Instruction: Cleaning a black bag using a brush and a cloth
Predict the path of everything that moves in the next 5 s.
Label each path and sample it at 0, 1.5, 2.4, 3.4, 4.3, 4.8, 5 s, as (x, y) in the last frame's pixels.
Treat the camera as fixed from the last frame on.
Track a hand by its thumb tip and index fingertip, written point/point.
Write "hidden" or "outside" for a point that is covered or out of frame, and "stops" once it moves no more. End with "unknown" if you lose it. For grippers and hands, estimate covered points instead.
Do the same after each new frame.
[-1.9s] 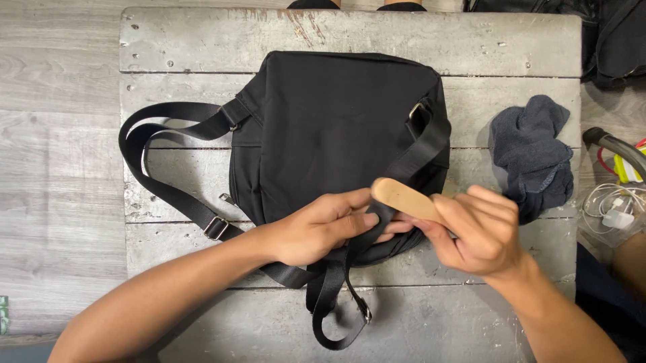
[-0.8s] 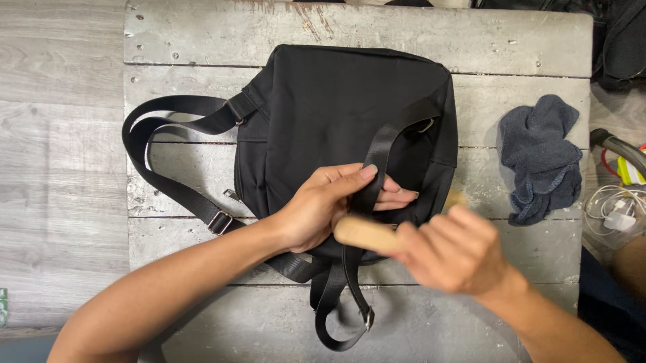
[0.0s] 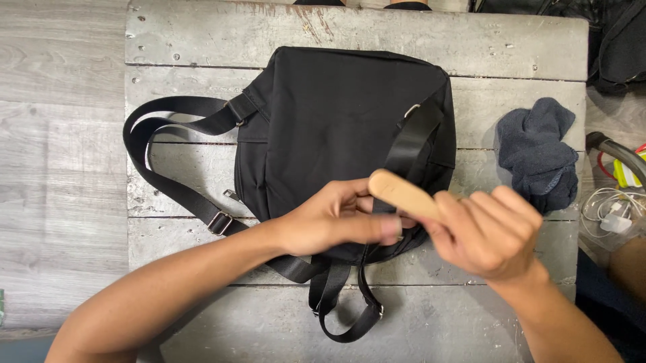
wooden-handled brush: (419, 204) (401, 219) (581, 158) (398, 208) (430, 182) (424, 185) (396, 206)
left hand: (389, 231)/(406, 209) (369, 172)/(398, 191) (392, 275)/(402, 271) (370, 192)/(398, 171) (348, 234)/(398, 164) (345, 221)/(396, 169) (344, 220)/(391, 169)
right hand: (424, 194)/(440, 192) (398, 214)/(417, 204) (465, 181)/(512, 192) (401, 221)/(418, 222) (431, 197)/(446, 206) (430, 196)/(438, 210) (409, 212)/(420, 226)

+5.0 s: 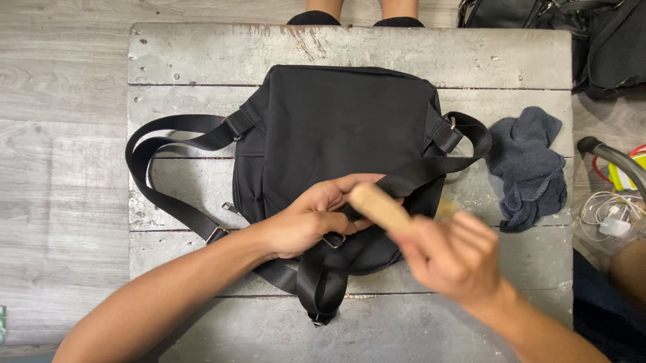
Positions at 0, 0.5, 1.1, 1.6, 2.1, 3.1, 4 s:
wooden-handled brush: (392, 216) (392, 214) (494, 177) (564, 160) (405, 212) (389, 228) (452, 199)
left hand: (340, 231)/(385, 180) (343, 224)/(383, 175) (378, 228)/(402, 218) (388, 257)/(401, 258) (368, 221)/(391, 221) (364, 220)/(378, 243) (381, 241)/(400, 254)
right hand: (403, 222)/(415, 235) (400, 224)/(407, 233) (433, 215)/(450, 202) (460, 189)/(505, 198) (408, 221)/(427, 235) (396, 242)/(424, 258) (421, 233)/(436, 230)

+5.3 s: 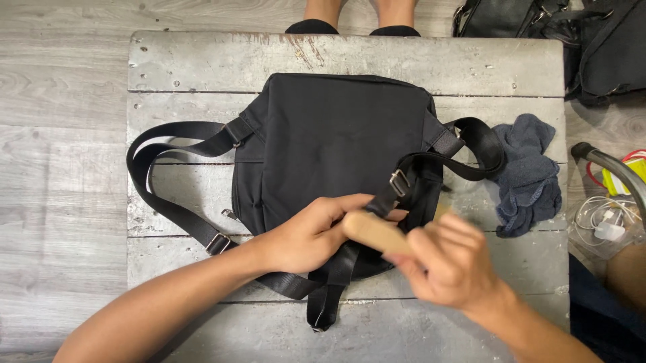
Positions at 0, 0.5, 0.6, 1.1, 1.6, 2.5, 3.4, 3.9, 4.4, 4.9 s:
wooden-handled brush: (389, 239) (416, 199) (413, 237) (520, 179) (393, 222) (371, 254) (437, 210) (463, 224) (482, 231) (479, 235)
left hand: (344, 233)/(395, 211) (366, 213)/(390, 210) (371, 215)/(385, 221) (376, 253)/(370, 269) (352, 212)/(374, 201) (351, 189)/(374, 202) (350, 183)/(380, 194) (344, 170)/(351, 185) (352, 200)/(370, 185) (351, 188)/(365, 178)
right hand: (394, 242)/(415, 256) (426, 203)/(443, 232) (401, 248)/(420, 249) (427, 201)/(470, 227) (407, 231)/(419, 235) (378, 256)/(398, 256) (442, 208)/(464, 226) (484, 243)/(497, 257) (464, 244)/(513, 267) (538, 194)/(559, 150)

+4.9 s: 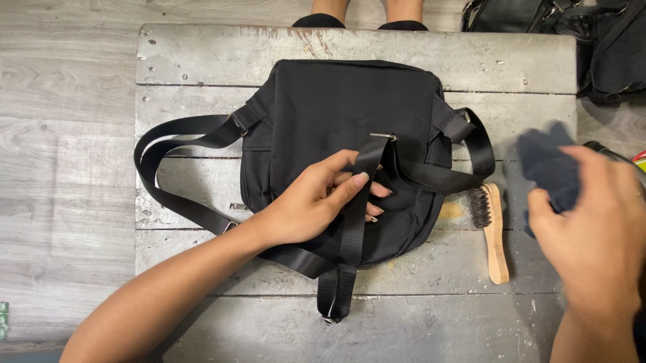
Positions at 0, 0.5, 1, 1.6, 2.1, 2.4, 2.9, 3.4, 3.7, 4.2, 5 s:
dark blue-gray cloth: (550, 173) (349, 246) (376, 221) (357, 223) (357, 232) (388, 158) (381, 191) (466, 245) (471, 233) (456, 213) (386, 224)
left hand: (362, 182)/(376, 173) (359, 174)/(378, 170) (361, 174)/(381, 179) (340, 150)/(382, 184) (332, 147)/(390, 175) (336, 155)/(388, 182) (342, 157)/(394, 171) (368, 172)/(389, 181) (368, 199)/(381, 209) (378, 214)/(384, 231) (357, 230)/(366, 230)
right hand: (548, 193)/(571, 149) (363, 261)/(332, 253) (377, 227)/(354, 221) (383, 252)/(357, 237) (387, 256)/(360, 247) (399, 177)/(378, 168) (370, 200)/(376, 198) (484, 266)/(473, 228) (469, 251)/(461, 217) (449, 259)/(475, 224) (380, 266)/(377, 248)

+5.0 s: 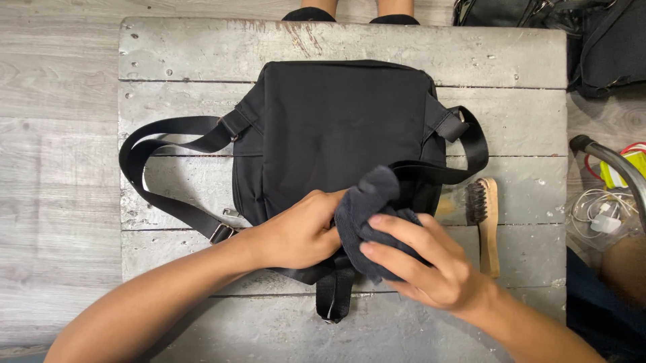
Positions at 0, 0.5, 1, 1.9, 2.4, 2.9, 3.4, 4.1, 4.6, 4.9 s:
dark blue-gray cloth: (376, 224) (403, 194) (453, 219) (392, 212) (408, 200) (378, 221) (402, 198) (399, 197) (408, 196) (381, 210)
left hand: (348, 229)/(357, 229) (360, 213)/(364, 224) (360, 216)/(361, 236) (339, 227)/(369, 213) (311, 212)/(335, 209) (333, 233)/(343, 233) (349, 223)/(346, 241) (347, 223)/(382, 202) (315, 223)/(336, 219) (357, 230)/(371, 197)
right hand: (371, 265)/(368, 246) (408, 212)/(400, 193) (461, 236)/(453, 215) (385, 235)/(380, 219) (405, 215)/(406, 198) (379, 258)/(380, 233) (395, 217)/(395, 205) (394, 218)/(396, 205) (404, 215)/(409, 198) (384, 241)/(381, 226)

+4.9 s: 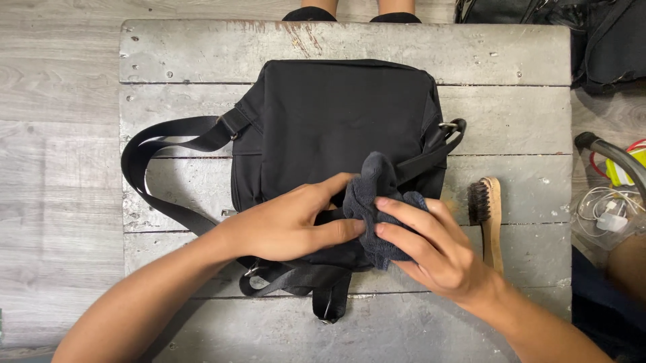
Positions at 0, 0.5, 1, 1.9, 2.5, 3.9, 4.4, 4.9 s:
black backpack with straps: (339, 161) (339, 160) (340, 164) (333, 168) (337, 168) (334, 210) (347, 221) (353, 232)
wooden-handled brush: (490, 224) (490, 224) (490, 224) (490, 224) (490, 224) (358, 202) (349, 236) (351, 180)
dark blue-gray cloth: (382, 209) (409, 177) (513, 150) (511, 123) stops
left hand: (356, 229)/(371, 196) (343, 244)/(382, 219) (352, 216)/(360, 236) (509, 137)/(464, 154) (399, 310)/(388, 269) (319, 159)/(348, 93) (323, 132)/(311, 118) (322, 134)/(315, 135)
right hand: (385, 240)/(381, 225) (419, 180)/(409, 173) (510, 151)/(541, 133) (495, 208)/(473, 204) (492, 184)/(473, 175) (374, 204)/(361, 175) (369, 240)/(342, 217) (369, 189)/(361, 160)

